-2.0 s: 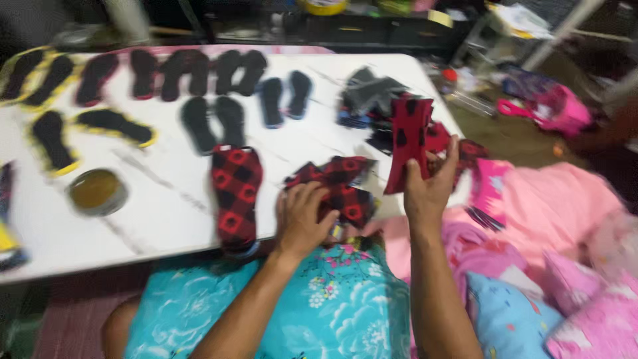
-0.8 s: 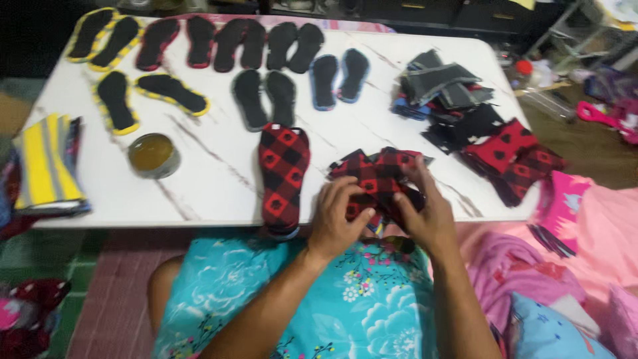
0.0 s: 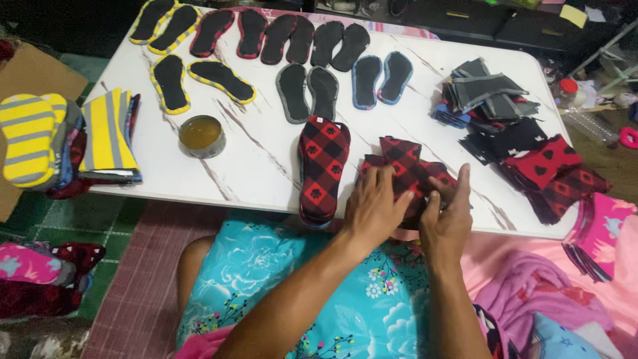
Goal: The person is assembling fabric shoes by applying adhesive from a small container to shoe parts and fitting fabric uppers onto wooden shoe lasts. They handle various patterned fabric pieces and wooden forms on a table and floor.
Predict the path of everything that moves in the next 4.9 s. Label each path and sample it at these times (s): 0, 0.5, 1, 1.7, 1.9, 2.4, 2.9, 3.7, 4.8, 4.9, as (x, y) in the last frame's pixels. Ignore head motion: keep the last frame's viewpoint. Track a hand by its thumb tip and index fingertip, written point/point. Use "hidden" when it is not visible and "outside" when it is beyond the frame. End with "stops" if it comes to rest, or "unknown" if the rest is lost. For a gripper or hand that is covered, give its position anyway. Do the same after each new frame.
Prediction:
stack of fabric uppers with red plaid top: (403, 172) (402, 175) (412, 169) (405, 113) (411, 166) (406, 154) (399, 133) (410, 156) (392, 153) (393, 138)
left hand: (410, 195)/(391, 172) (400, 183)/(384, 146) (402, 169)/(408, 148) (396, 109)/(403, 85) (402, 152)/(400, 130) (422, 167)/(391, 134) (402, 140)/(396, 125) (407, 168)/(396, 144) (413, 147)/(396, 156) (414, 131)/(400, 142)
right hand: (436, 194)/(470, 165) (421, 192)/(451, 146) (431, 183)/(452, 143) (423, 182)/(451, 160) (429, 193)/(457, 156) (418, 185)/(458, 166) (422, 184)/(458, 168) (409, 189)/(451, 166) (412, 189)/(451, 166) (411, 188)/(456, 165)

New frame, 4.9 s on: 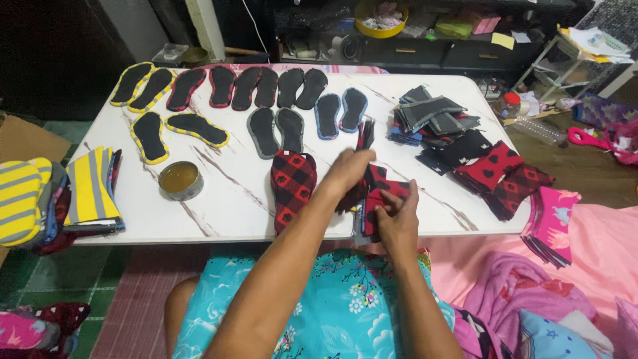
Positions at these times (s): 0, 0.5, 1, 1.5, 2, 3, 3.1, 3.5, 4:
stack of fabric uppers with red plaid top: (359, 165) (375, 186) (386, 143) (373, 151) (367, 155) (370, 192) (371, 192) (362, 192) (388, 154)
left hand: (372, 156)/(365, 167) (373, 195)/(376, 172) (382, 162)/(374, 135) (368, 177)/(356, 147) (364, 177)/(351, 147) (387, 188)/(343, 172) (389, 187)/(341, 171) (380, 192)/(361, 183) (384, 172)/(384, 138)
right hand: (379, 208)/(415, 181) (379, 210)/(430, 187) (377, 211)/(432, 187) (376, 197)/(419, 169) (369, 191)/(413, 167) (384, 189)/(412, 171) (385, 190)/(414, 175) (383, 196)/(403, 178) (389, 197)/(408, 187)

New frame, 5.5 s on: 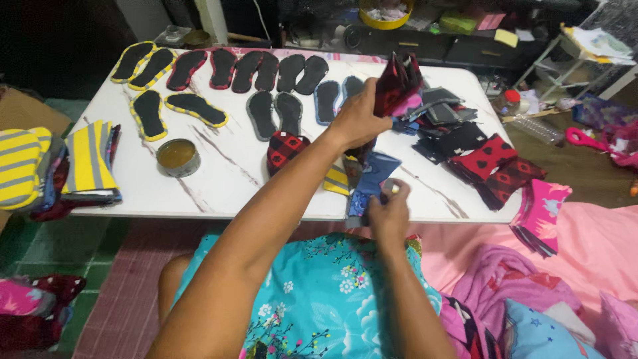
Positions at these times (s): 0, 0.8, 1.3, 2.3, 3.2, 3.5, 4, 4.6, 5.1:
stack of fabric uppers with red plaid top: (387, 105) (364, 112) (366, 132) (372, 165) (379, 129) (375, 138) (361, 184) (363, 180) (364, 155)
left hand: (389, 119)/(378, 88) (369, 124)/(350, 90) (380, 132)/(352, 113) (370, 184)/(384, 156) (383, 146)/(374, 107) (390, 106)/(398, 113) (363, 180)/(357, 182) (365, 173)/(362, 174) (368, 144)/(374, 147)
right hand: (375, 199)/(394, 185) (367, 182)/(392, 159) (369, 181)/(397, 163) (427, 210)/(444, 204) (361, 211)/(373, 195) (379, 209)/(392, 191) (372, 185)/(394, 177) (385, 191)/(398, 183) (368, 197)/(393, 182)

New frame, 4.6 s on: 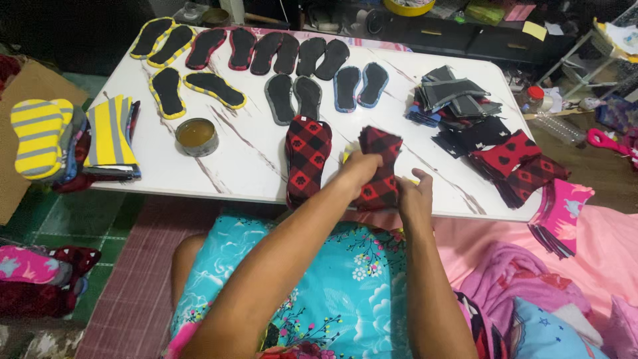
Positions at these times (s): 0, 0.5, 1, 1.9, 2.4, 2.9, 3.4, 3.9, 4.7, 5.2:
stack of fabric uppers with red plaid top: (378, 168) (383, 141) (401, 140) (384, 168) (376, 164) (366, 156) (409, 136) (391, 149) (367, 150) (360, 146)
left hand: (381, 160)/(377, 162) (388, 130)/(393, 134) (406, 135)/(404, 136) (397, 178)/(400, 160) (382, 138)/(368, 146) (376, 159)/(349, 150) (409, 141)/(392, 126) (394, 156)/(372, 142) (329, 167)/(327, 140) (306, 158)/(299, 138)
right hand: (400, 180)/(413, 172) (383, 185)/(409, 171) (427, 189)/(449, 183) (416, 211)/(436, 207) (420, 153)/(416, 154) (381, 164)/(400, 152) (421, 145)/(447, 131) (403, 157)/(429, 145) (375, 154)/(406, 139) (315, 159)/(342, 139)

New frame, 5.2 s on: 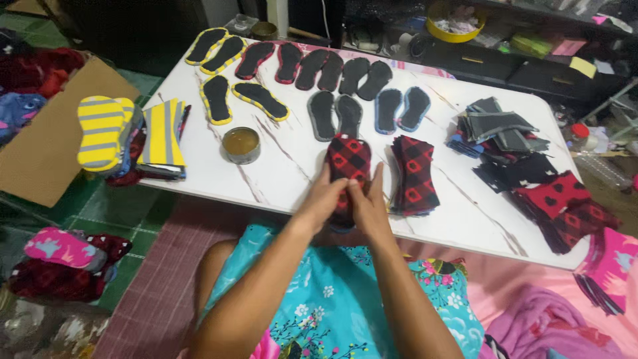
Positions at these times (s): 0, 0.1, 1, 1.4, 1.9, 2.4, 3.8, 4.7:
left hand: (345, 180)/(338, 158) (351, 178)/(336, 157) (381, 215)/(388, 186) (360, 199)/(364, 221) (358, 213)/(358, 214) (357, 215)/(357, 201) (337, 201)/(340, 220) (331, 209)/(336, 226)
right hand: (353, 181)/(381, 165) (357, 182)/(387, 166) (436, 206)/(373, 165) (403, 235)/(346, 200) (403, 224)/(341, 187) (400, 215)/(336, 180) (382, 243)/(328, 220) (372, 251)/(320, 225)

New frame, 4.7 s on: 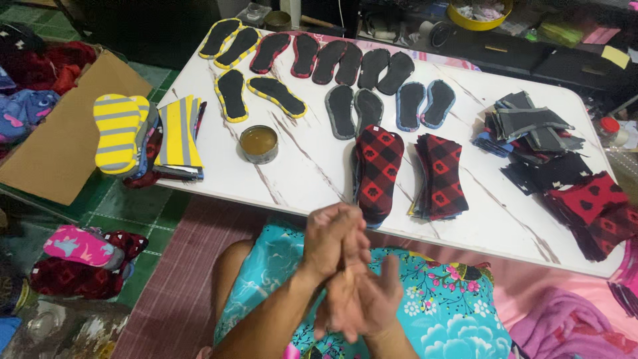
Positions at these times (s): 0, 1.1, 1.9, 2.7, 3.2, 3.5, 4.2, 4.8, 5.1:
left hand: (354, 209)/(359, 225) (364, 216)/(371, 212) (352, 212)/(361, 220) (363, 214)/(372, 228) (357, 218)/(374, 227) (369, 229)/(378, 226) (358, 209)/(358, 216) (333, 165)/(334, 170) (338, 163)/(334, 179)
right hand: (399, 254)/(344, 226) (417, 252)/(353, 219) (343, 262)/(339, 235) (361, 288)/(349, 228) (389, 283)/(357, 233) (397, 280)/(362, 235) (389, 218)/(374, 233) (362, 157)/(364, 163) (362, 161)/(364, 147)

